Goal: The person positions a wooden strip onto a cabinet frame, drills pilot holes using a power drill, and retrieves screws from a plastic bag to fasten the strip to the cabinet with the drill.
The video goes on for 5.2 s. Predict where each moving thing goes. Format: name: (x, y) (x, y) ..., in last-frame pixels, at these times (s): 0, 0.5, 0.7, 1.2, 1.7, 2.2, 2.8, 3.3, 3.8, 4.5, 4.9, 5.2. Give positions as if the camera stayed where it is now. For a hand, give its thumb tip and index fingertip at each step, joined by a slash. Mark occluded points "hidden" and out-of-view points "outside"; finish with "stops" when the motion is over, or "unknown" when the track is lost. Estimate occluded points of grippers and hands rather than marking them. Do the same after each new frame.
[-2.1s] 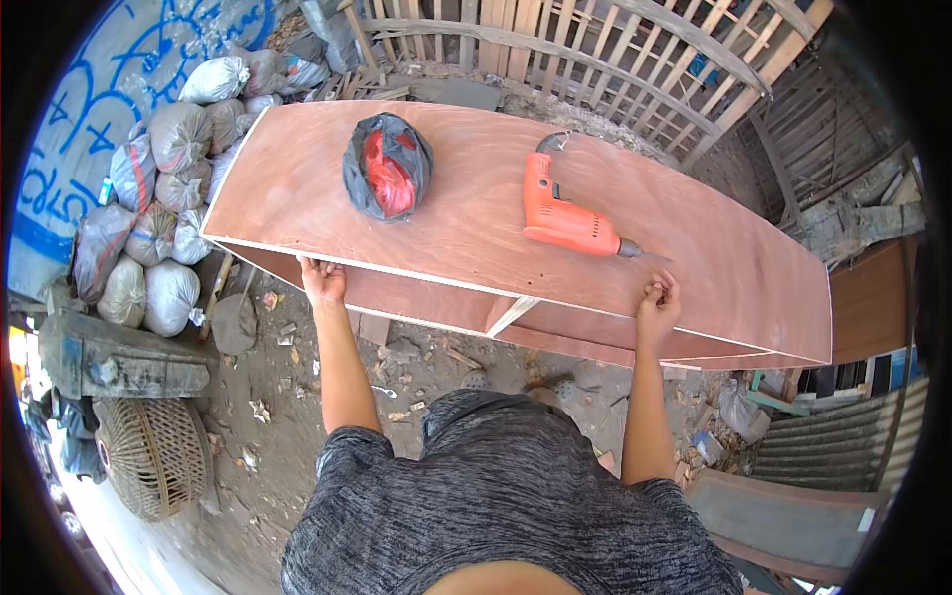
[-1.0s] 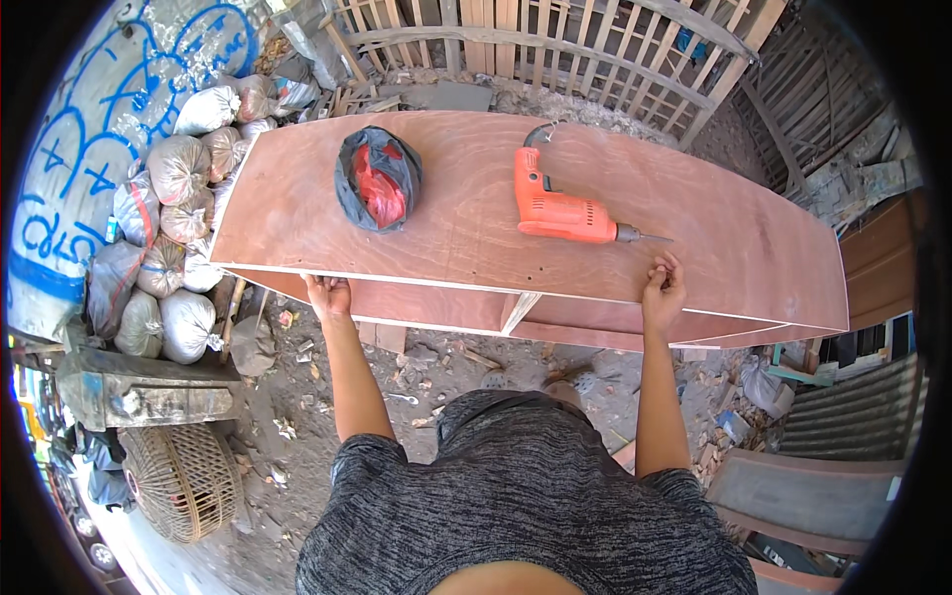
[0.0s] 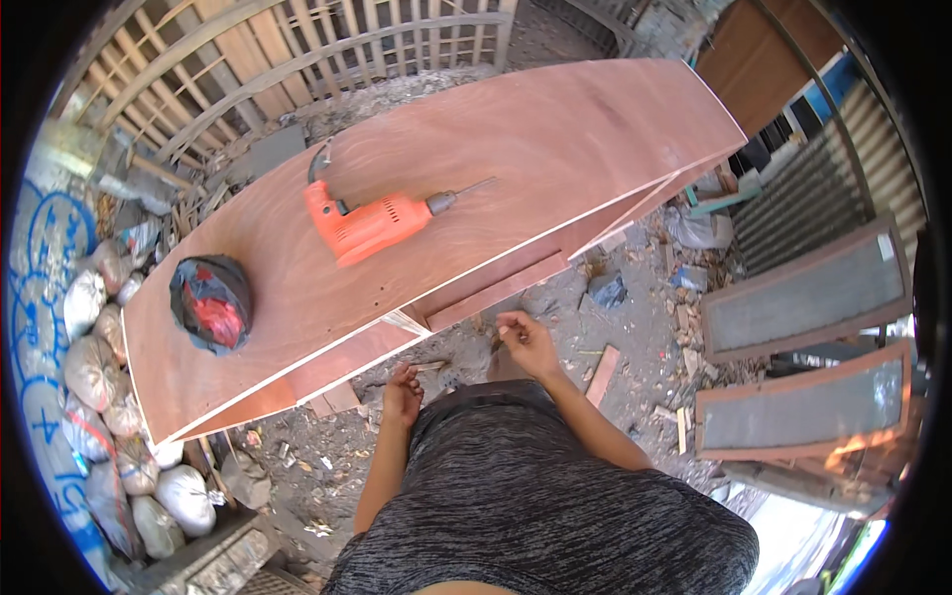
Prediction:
reddish plywood strip: (498, 292) (498, 292) (498, 292) (498, 292) (485, 289) (463, 301) (475, 266) (487, 288) (491, 310) (485, 311) (492, 306) (497, 304)
left hand: (406, 372)/(407, 363) (474, 342)/(475, 327) (501, 338)/(496, 327) (539, 375)/(537, 366) (500, 332)/(500, 328) (527, 305)/(525, 303) (488, 300)/(487, 296) (500, 316)/(506, 304) (489, 319)/(504, 315) (486, 321)/(500, 317) (489, 322)/(504, 317) (491, 314)/(502, 307)
right hand: (506, 328)/(505, 317) (546, 345)/(544, 329) (552, 335)/(547, 322) (633, 363)/(630, 364) (536, 284)/(533, 272) (522, 289)/(513, 280) (531, 296)/(524, 288) (482, 303)/(489, 309) (525, 328)/(505, 315) (522, 348)/(509, 324) (522, 345)/(512, 321) (529, 343)/(519, 316)

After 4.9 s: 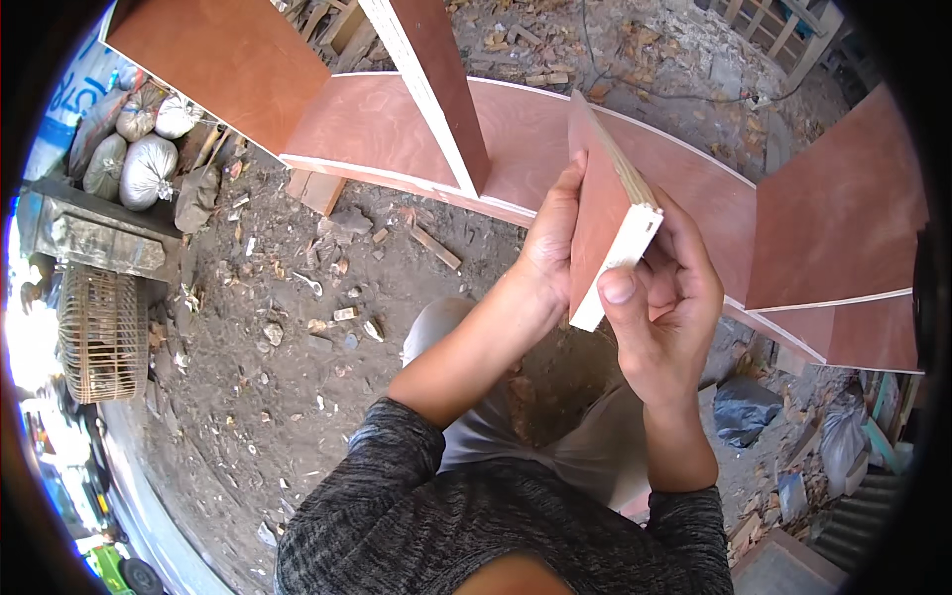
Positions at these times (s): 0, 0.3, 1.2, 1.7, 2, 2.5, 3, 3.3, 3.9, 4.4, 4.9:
reddish plywood strip: (607, 201) (619, 215) (627, 225) (671, 241) (729, 212) (794, 134) (794, 94) (744, 107) (736, 106) (732, 83) outside
left hand: (569, 152)/(624, 172) (591, 172)/(634, 182) (609, 205)/(665, 198) (600, 166)/(666, 186) (717, 212)/(725, 228) (789, 310)/(756, 255) (783, 323)/(762, 247) (752, 125)/(739, 102) (765, 155)/(744, 119) (771, 125)/(736, 81) unknown
right hand: (602, 278)/(642, 179) (632, 299)/(673, 195) (632, 307)/(704, 275) (690, 346)/(751, 315) (779, 438)/(791, 411) (780, 428)/(761, 377) (785, 410)/(774, 369) (778, 416)/(774, 374) (782, 430)/(793, 393) (792, 419)/(798, 385) (894, 389)/(891, 331)

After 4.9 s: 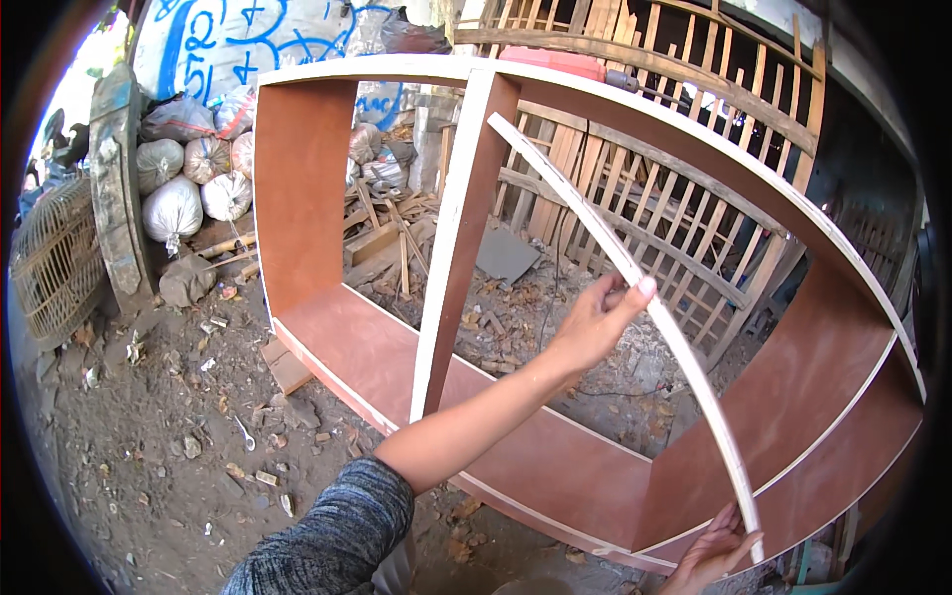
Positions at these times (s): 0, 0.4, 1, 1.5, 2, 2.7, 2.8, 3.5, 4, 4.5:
reddish plywood strip: (659, 309) (703, 243) (738, 261) (759, 239) (798, 236) (783, 210) (784, 212) (753, 189) (739, 181) (750, 186)
left hand: (648, 287)/(625, 279) (679, 204)/(669, 222) (687, 196)/(681, 219) (702, 177)/(705, 204) (697, 146)/(695, 154) (695, 142)/(688, 146) (695, 142)/(688, 146) (698, 145)/(696, 167) (704, 142)/(702, 165) (693, 140)/(690, 155)
right hand: (760, 533)/(750, 505) (827, 472)/(814, 442) (855, 425)/(850, 406) (870, 412)/(863, 388) (885, 345)/(868, 321) (877, 303)/(865, 288) (879, 305)/(867, 290) (880, 310)/(867, 298) stops

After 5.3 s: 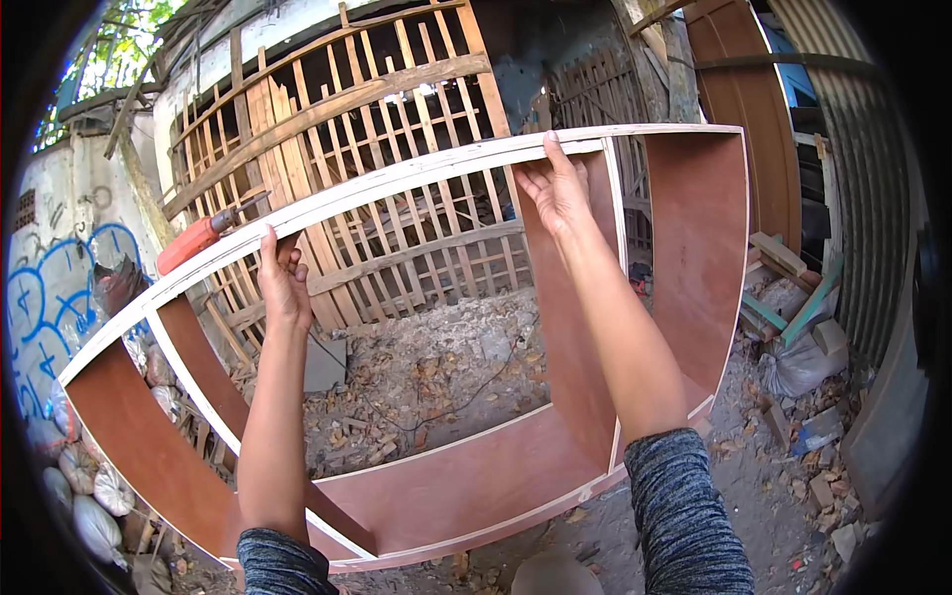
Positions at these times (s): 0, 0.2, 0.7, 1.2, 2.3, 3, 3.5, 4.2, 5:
reddish plywood strip: (379, 190) (374, 194) (343, 205) (335, 209) (238, 250) (238, 249) (241, 245) (241, 248) (250, 284)
left hand: (266, 228)/(283, 227) (264, 229)/(281, 228) (269, 227)/(285, 237) (274, 226)/(294, 232) (161, 307)/(147, 286) (164, 308)/(152, 285) (160, 297)/(156, 284) (169, 301)/(151, 287) (211, 260)/(236, 286)
right hand: (548, 137)/(556, 142) (546, 137)/(557, 144) (546, 169)/(574, 160) (323, 228)/(298, 185) (312, 222)/(293, 203) (319, 220)/(294, 199) (317, 221)/(296, 200) (315, 219)/(294, 201) (308, 205)/(296, 203)

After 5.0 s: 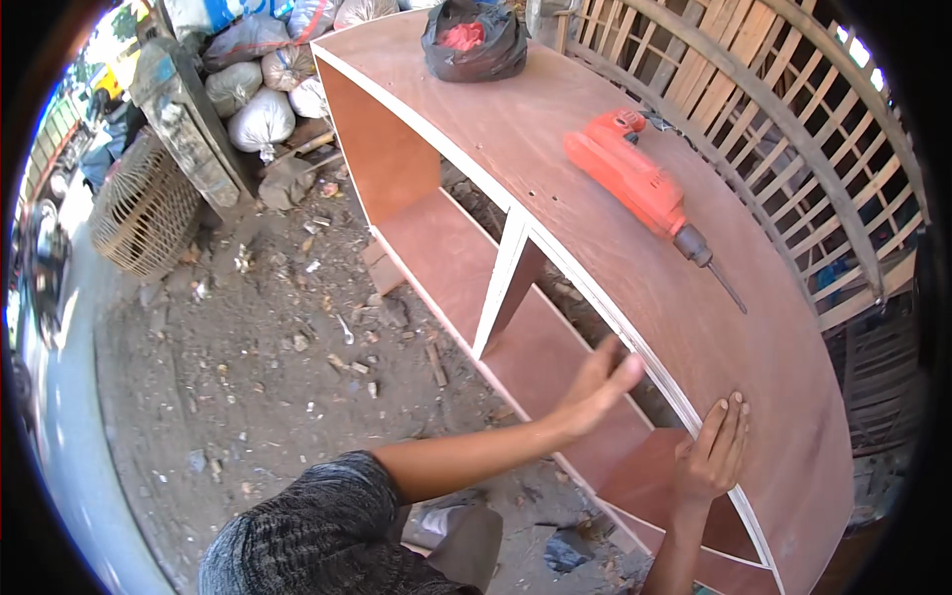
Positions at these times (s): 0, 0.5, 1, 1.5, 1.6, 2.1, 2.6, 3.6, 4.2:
reddish plywood strip: (640, 357) (678, 411) (688, 430) (680, 422) (683, 422) (685, 423) (668, 412) (668, 422) (671, 411)
small dark screw: hidden hidden hidden hidden hidden hidden (762, 353) (749, 327) (743, 314)
left hand: (635, 356)/(631, 336) (677, 351)/(646, 372) (672, 350)/(651, 378) (676, 352)/(647, 391) (677, 351)/(648, 389) (674, 361)/(665, 371) (670, 361)/(653, 368) (674, 355)/(654, 365) (680, 355)/(658, 367)
right hand: (723, 421)/(728, 401) (711, 426)/(721, 403) (626, 427)/(634, 406) (626, 393)/(628, 380) (627, 396)/(625, 382) (691, 491)/(683, 495) (766, 358)/(761, 348) (746, 335)/(742, 329) (780, 305)/(779, 294)

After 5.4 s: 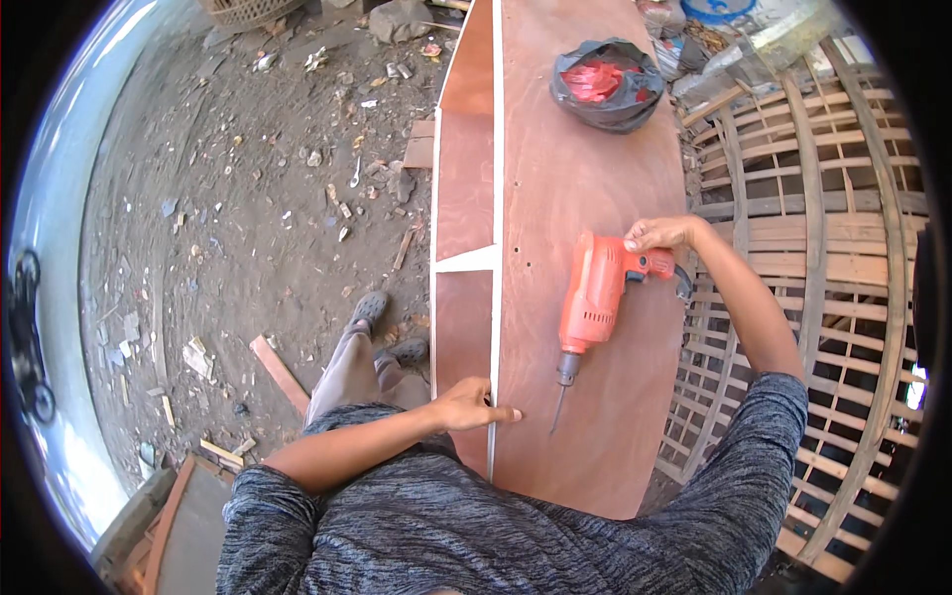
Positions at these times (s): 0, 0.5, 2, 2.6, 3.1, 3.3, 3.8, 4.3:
reddish plywood strip: (492, 409) (497, 402) (491, 436) stops
orange power drill: (595, 290) (646, 299) (643, 400) (634, 408) stops
small dark screw: (552, 428) (542, 411) (549, 442) (548, 449) (563, 349) stops
right hand: (624, 247)/(630, 267) (702, 276)/(681, 282) (659, 431)/(665, 431) (555, 452)/(559, 446) (570, 350)/(566, 341) (568, 354)/(564, 347) stops

